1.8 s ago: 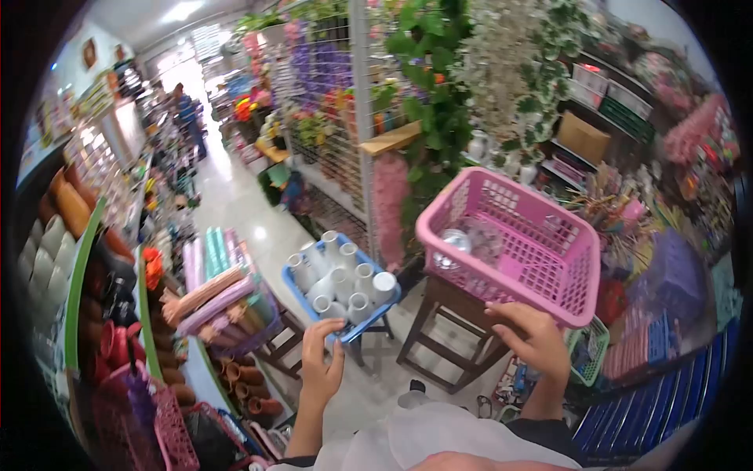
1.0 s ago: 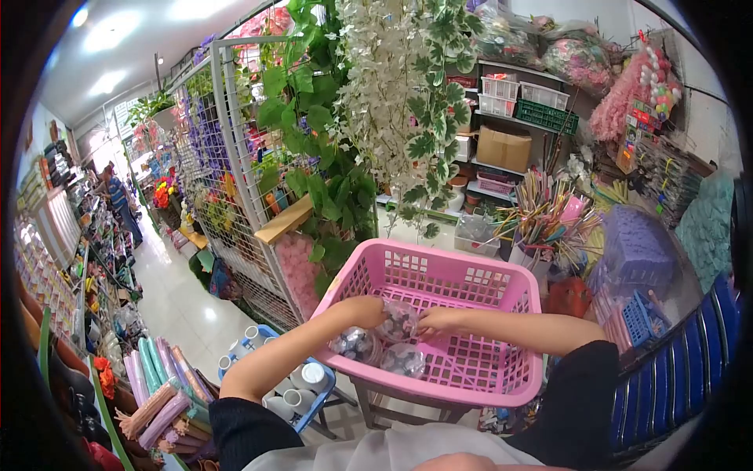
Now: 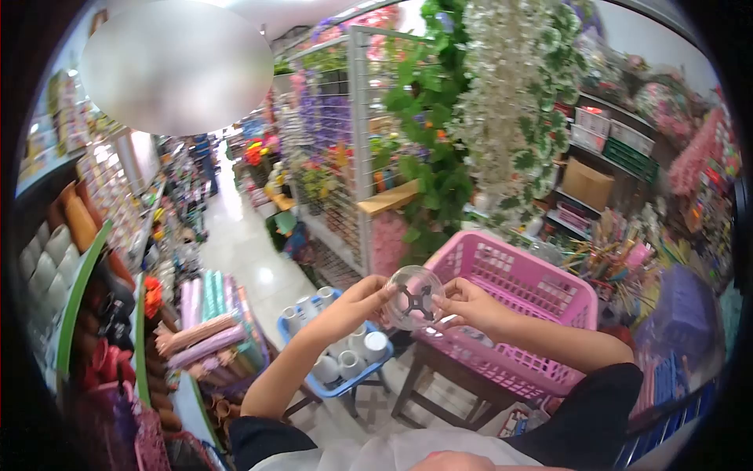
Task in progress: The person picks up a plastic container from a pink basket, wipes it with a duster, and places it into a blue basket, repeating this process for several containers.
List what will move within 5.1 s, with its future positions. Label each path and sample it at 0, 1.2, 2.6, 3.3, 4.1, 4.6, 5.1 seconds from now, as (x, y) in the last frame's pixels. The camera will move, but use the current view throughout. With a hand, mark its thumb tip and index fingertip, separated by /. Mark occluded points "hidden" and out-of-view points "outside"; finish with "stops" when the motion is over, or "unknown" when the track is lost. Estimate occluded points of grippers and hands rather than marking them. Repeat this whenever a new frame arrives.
stack of clear round plastic containers: (414, 297) outside outside outside hidden outside outside
purple and brown duster with black handle: hidden (126, 445) outside outside outside outside outside
right hand: (433, 295)/(438, 296) (134, 439)/(118, 424) outside outside outside outside outside

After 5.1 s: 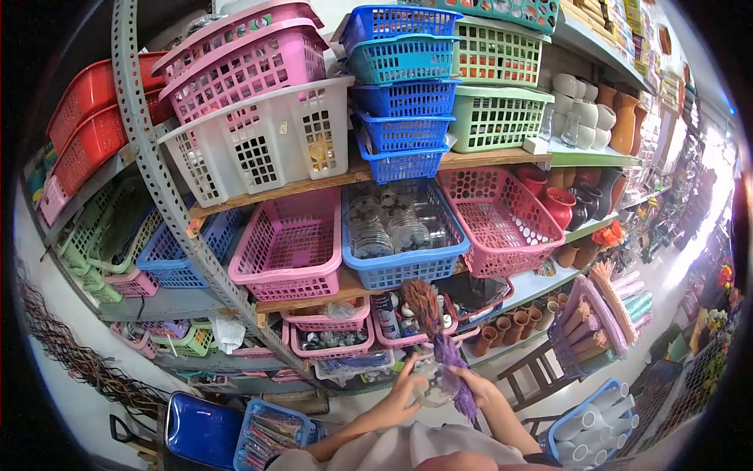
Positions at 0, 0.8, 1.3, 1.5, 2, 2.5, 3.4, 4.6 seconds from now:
stack of clear round plastic containers: (433, 383) (389, 348) (370, 348) (366, 350) (360, 353) (352, 350) (341, 358) (338, 353)
purple and brown duster with black handle: (442, 345) (430, 343) (424, 346) (413, 354) (422, 361) (420, 374) (382, 382) (394, 369)
left hand: (418, 399)/(431, 385) (382, 363)/(381, 340) (364, 355)/(363, 334) (362, 358)/(358, 336) (359, 363)/(353, 340) (357, 368)/(343, 345) (353, 363)/(345, 349) (342, 354)/(355, 352)
right hand: (450, 368)/(439, 371) (462, 385)/(461, 365) (460, 387)/(455, 369) (457, 386)/(451, 366) (471, 381)/(460, 366) (474, 393)/(463, 377) (436, 402)/(425, 379) (436, 393)/(427, 373)

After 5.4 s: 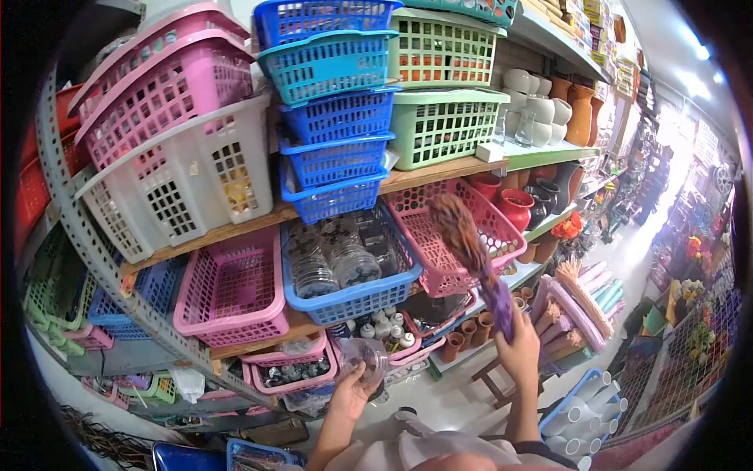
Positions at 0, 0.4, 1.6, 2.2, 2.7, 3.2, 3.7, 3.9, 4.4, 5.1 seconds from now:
stack of clear round plastic containers: (364, 360) (373, 316) (384, 267) (387, 259) stops
purple and brown duster with black handle: (484, 276) (461, 246) (479, 251) stops
left hand: (358, 366)/(365, 359) (377, 314)/(372, 302) (380, 265)/(382, 254) (397, 280)/(393, 270) (476, 370)/(478, 366) outside unknown
right hand: (499, 334)/(512, 299) (489, 260)/(488, 248) (400, 269)/(401, 263) (410, 268)/(409, 257) (493, 391)/(491, 382) outside unknown

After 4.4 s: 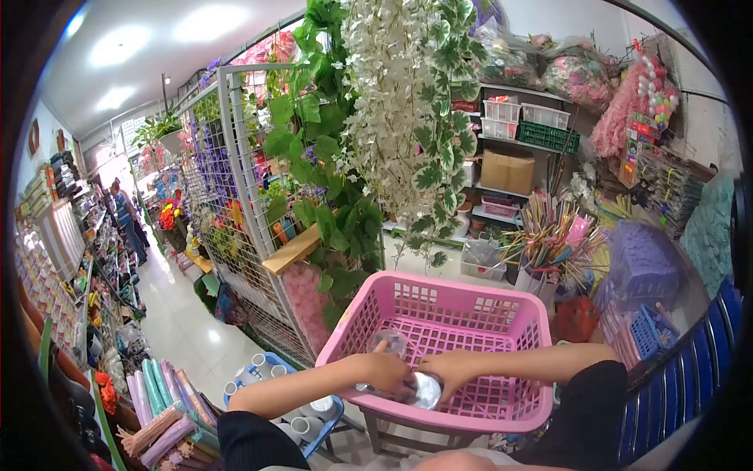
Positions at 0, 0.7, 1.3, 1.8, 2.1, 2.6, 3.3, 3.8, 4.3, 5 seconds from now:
stack of clear round plastic containers: (421, 389) (342, 424) hidden hidden hidden hidden hidden hidden hidden hidden
left hand: (407, 400)/(399, 377) (322, 421)/(335, 388) unknown
right hand: (442, 405)/(421, 373) (384, 445)/(343, 389) unknown

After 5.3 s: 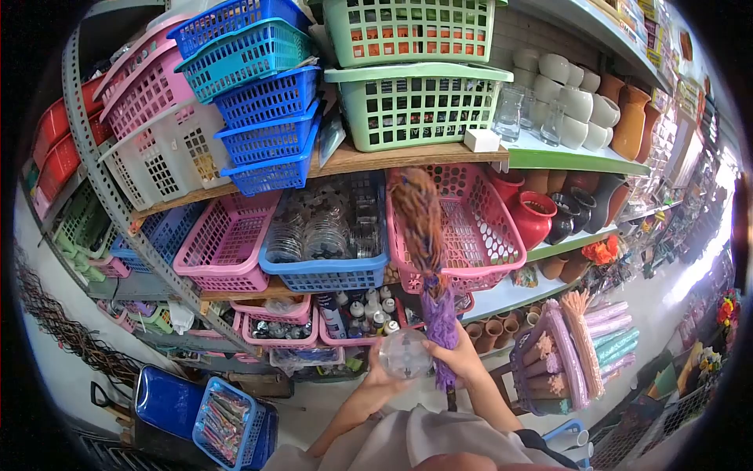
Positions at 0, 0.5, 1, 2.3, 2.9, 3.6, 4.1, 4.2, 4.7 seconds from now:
stack of clear round plastic containers: (406, 354) (368, 334) (368, 327) (347, 337) (312, 331) (274, 336) (273, 332) (281, 336) (291, 338)
purple and brown duster with black handle: (433, 285) (413, 341) (440, 332) (387, 362) (344, 348) (316, 357) (308, 378) (313, 361) (343, 360)
left hand: (402, 374)/(398, 342) (368, 350)/(363, 322) (363, 348)/(360, 321) (353, 344)/(345, 324) (316, 340)/(308, 324) (278, 347)/(276, 336) (263, 340)/(272, 330) (271, 336)/(280, 328) (283, 344)/(290, 336)
right hand: (425, 342)/(434, 316) (459, 374)/(451, 341) (482, 377)/(472, 347) (449, 391)/(432, 362) (404, 389)/(386, 359) (371, 396)/(365, 368) (364, 400)/(350, 375) (364, 394)/(350, 369) (390, 398)/(381, 370)

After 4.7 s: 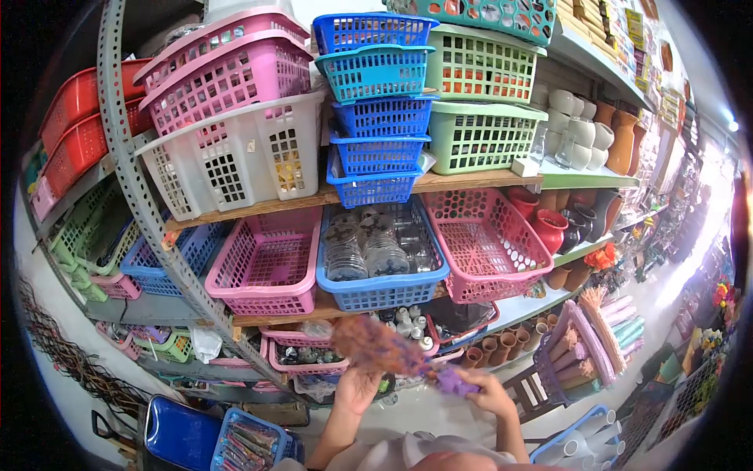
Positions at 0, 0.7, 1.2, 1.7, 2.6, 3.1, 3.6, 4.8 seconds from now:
stack of clear round plastic containers: (366, 353) (392, 325) (434, 241) (433, 239) (431, 246) (422, 249) (423, 256) hidden
purple and brown duster with black handle: (424, 366) (485, 254) (509, 261) stops
left hand: (358, 361)/(365, 352) (391, 331)/(385, 317) (427, 247)/(422, 235) (425, 263)/(425, 252) (422, 264)/(417, 257) (412, 253)/(409, 242) (413, 262)/(410, 263) outside
right hand: (465, 395)/(457, 370) (502, 272)/(500, 257) (454, 263)/(443, 211) (450, 256)/(448, 219) (451, 258)/(444, 221) (439, 267)/(443, 240) (435, 269)/(434, 254) outside

